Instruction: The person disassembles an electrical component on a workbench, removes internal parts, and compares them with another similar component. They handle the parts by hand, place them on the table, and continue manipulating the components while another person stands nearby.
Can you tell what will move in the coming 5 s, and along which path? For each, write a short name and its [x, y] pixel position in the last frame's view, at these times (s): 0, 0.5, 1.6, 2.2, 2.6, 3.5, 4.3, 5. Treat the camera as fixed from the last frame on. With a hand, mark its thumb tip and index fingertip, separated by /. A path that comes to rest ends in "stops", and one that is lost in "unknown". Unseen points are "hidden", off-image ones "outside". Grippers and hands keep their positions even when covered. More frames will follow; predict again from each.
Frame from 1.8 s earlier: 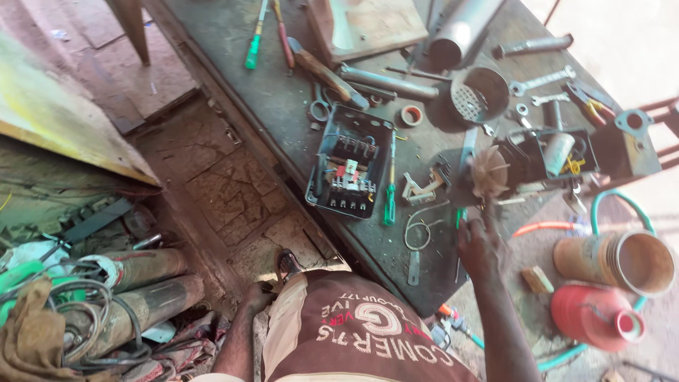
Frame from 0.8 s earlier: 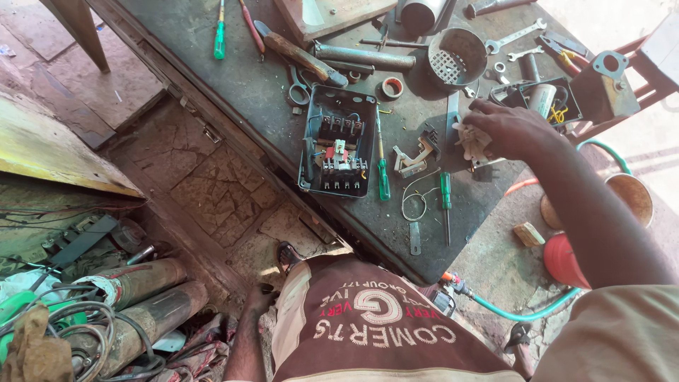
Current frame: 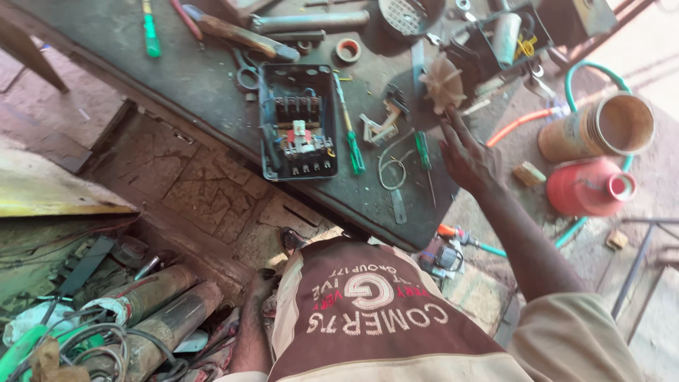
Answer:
pump motor with plastic fan and capacitor: [503, 51] [512, 56] [518, 63] [523, 71] [524, 57] [522, 59] [516, 66] [512, 61]
left hand: [284, 272]/[276, 267] [281, 258]/[275, 253] [281, 252]/[276, 248] [278, 249]/[273, 245] [283, 256]/[278, 253] stops
right hand: [442, 145]/[444, 121] [460, 110]/[435, 80] [448, 149]/[451, 122] [454, 132]/[455, 120] [465, 103]/[444, 68] [473, 103]/[438, 72] [473, 120]/[460, 90] [457, 145]/[454, 140]

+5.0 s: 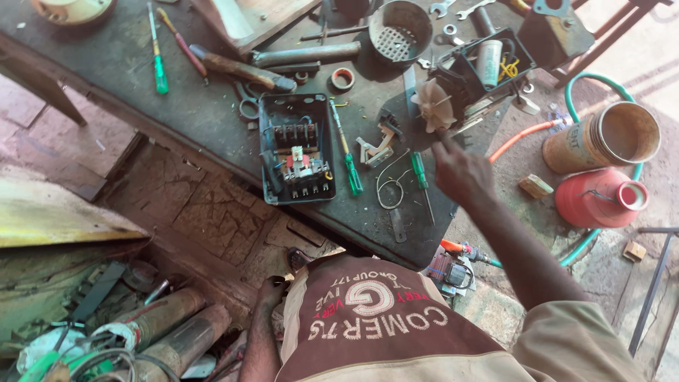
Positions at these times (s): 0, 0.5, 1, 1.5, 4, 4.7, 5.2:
pump motor with plastic fan and capacitor: [485, 70] [495, 65] [480, 63] [472, 70] [481, 114] [483, 114] [477, 120]
left hand: [292, 278]/[287, 275] [298, 284]/[293, 282] [297, 280]/[296, 284] [291, 274]/[286, 272] [451, 190]/[443, 172] [461, 151]/[436, 101] [477, 142]/[452, 117]
right hand: [444, 155]/[441, 150] [451, 123]/[416, 95] [436, 139]/[435, 104] [436, 132]/[435, 119] [557, 86]/[555, 86] [547, 86]/[550, 84] unknown

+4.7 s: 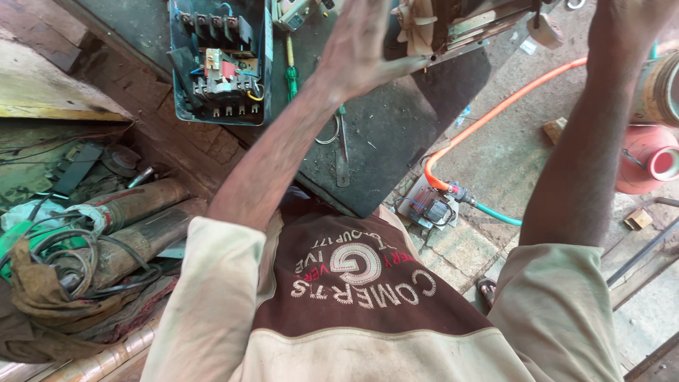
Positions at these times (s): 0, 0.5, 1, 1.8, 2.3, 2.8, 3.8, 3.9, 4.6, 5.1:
pump motor with plastic fan and capacitor: [493, 13] [484, 20] outside [415, 31] [477, 29] [471, 75] [469, 67] stops
small dark electrical part: hidden hidden hidden hidden [195, 144] [176, 110] [131, 32] [117, 11] outside outside
left hand: [426, 64]/outside [461, 55]/[439, 9] [453, 42]/outside [352, 108]/outside [199, 155]/[202, 137] [236, 147]/[238, 135] [143, 35]/[134, 17] [131, 4]/outside outside outside

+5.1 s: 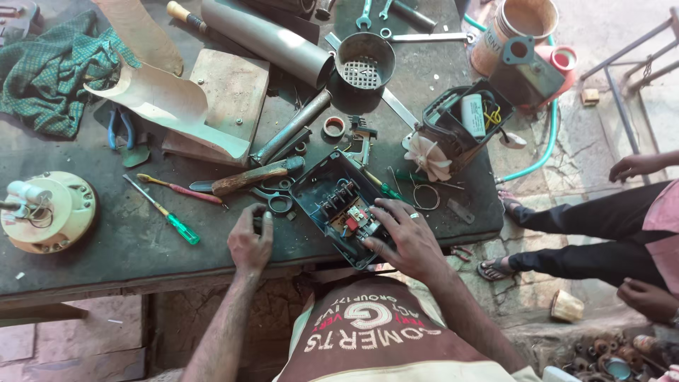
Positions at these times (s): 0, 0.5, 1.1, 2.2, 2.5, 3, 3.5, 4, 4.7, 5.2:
black contactor block with metal terminals: [376, 232] [376, 232] [376, 232] [367, 228] [366, 230] [367, 231] [369, 232] [371, 230] [393, 214] [405, 202]
left hand: [266, 214]/[261, 208] [259, 215]/[255, 212] [258, 208]/[255, 203] [255, 206]/[251, 203] stops
right hand: [366, 243]/[374, 207] [356, 253]/[371, 208] [362, 249]/[378, 210] [363, 252]/[373, 213] [365, 254]/[375, 221] [382, 240]/[377, 223] [386, 236]/[375, 219] [389, 235]/[377, 218] [400, 221]/[398, 220] [414, 213]/[414, 211]

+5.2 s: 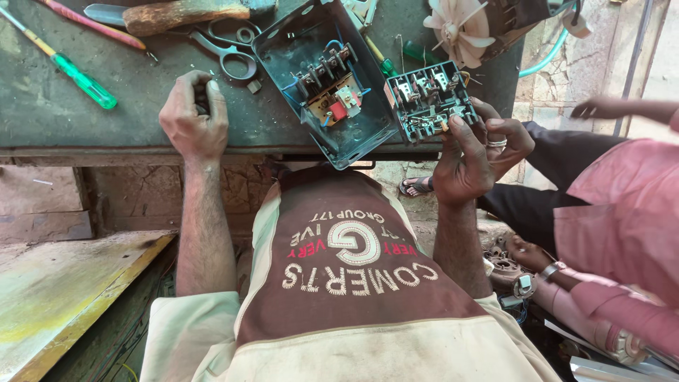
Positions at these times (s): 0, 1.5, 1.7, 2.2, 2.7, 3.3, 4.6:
black contactor block with metal terminals: [431, 102] [453, 80] [433, 88] [408, 101] [387, 108] [376, 103] [370, 123]
small dark electrical part: [202, 100] [198, 93] [209, 106] [205, 89] [227, 73] [233, 71] hidden
left hand: [210, 80]/[207, 77] [204, 76]/[192, 68] [217, 89]/[199, 75] [215, 72]/[200, 57] [242, 65]/[227, 46] [246, 63]/[232, 45] [253, 75]/[242, 49]
right hand: [447, 123]/[451, 121] [478, 104]/[491, 91] [457, 106]/[470, 95] [436, 113]/[445, 102] [450, 122]/[454, 107] [502, 107]/[501, 87] [501, 108]/[501, 89]

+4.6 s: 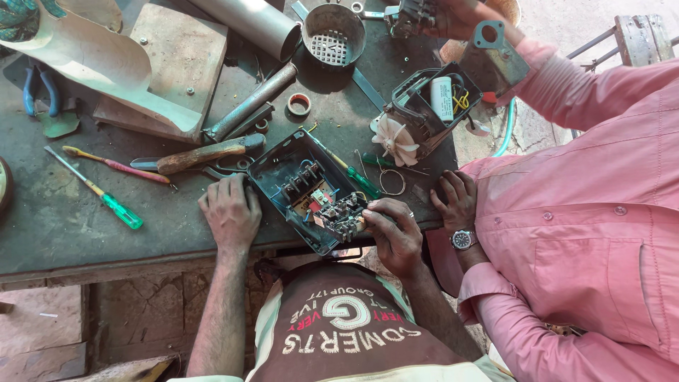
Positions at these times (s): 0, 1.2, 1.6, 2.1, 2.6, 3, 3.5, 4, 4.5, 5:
black contactor block with metal terminals: [345, 215] [343, 217] [343, 217] [343, 217] [344, 217] [342, 221] [345, 218] [351, 212] [336, 188] [333, 192]
left hand: [249, 190]/[241, 174] [248, 190]/[240, 176] [248, 189]/[241, 175] [248, 189]/[240, 175] [248, 190]/[239, 175] [252, 189]/[239, 174] [230, 191]/[226, 183] [302, 201]/[327, 195] [301, 207]/[305, 179] [327, 234]/[308, 193]
right hand: [443, 191]/[438, 178] [441, 188]/[438, 178] [441, 190]/[436, 179] [440, 189]/[435, 178] [445, 188]/[438, 177] [371, 227]/[370, 220] [371, 215]/[366, 208] [382, 240]/[374, 188] [364, 182]/[360, 174] [351, 204]/[346, 184]

